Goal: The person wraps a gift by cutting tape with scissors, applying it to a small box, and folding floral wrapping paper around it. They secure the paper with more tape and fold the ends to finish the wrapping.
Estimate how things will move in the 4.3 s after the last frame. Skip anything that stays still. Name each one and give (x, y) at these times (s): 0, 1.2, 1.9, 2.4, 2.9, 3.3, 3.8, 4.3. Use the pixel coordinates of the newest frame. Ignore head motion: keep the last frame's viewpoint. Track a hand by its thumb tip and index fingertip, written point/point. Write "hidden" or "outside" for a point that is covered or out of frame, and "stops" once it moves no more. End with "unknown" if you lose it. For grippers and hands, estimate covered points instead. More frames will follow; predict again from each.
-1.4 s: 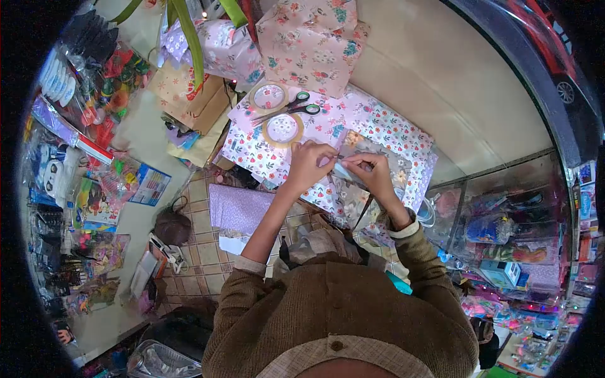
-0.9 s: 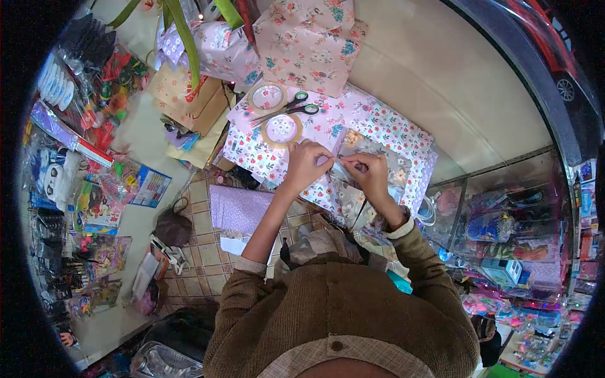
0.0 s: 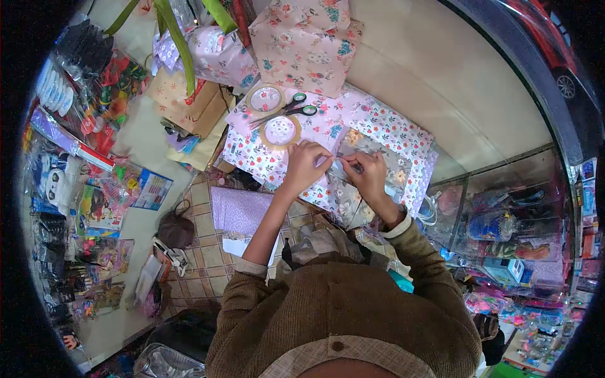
left hand: (333, 161)/(328, 160) (309, 153)/(306, 138) (336, 169)/(336, 153) (334, 165)/(331, 160) (334, 157)/(337, 144) (335, 160)/(345, 147) stops
right hand: (343, 163)/(348, 162) (343, 162)/(347, 159) (345, 166)/(347, 159) (347, 167)/(354, 157) (347, 164)/(353, 152) stops

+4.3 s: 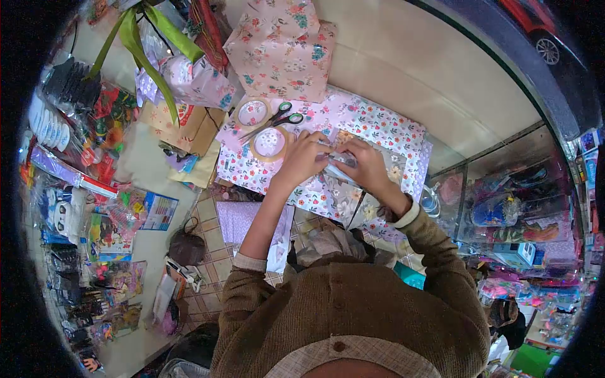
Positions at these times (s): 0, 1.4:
gift box in grey floral wrapping paper: (360, 177) (353, 165)
left hand: (325, 162)/(331, 153) (306, 154)/(300, 133)
right hand: (338, 163)/(341, 151) (361, 152)/(369, 122)

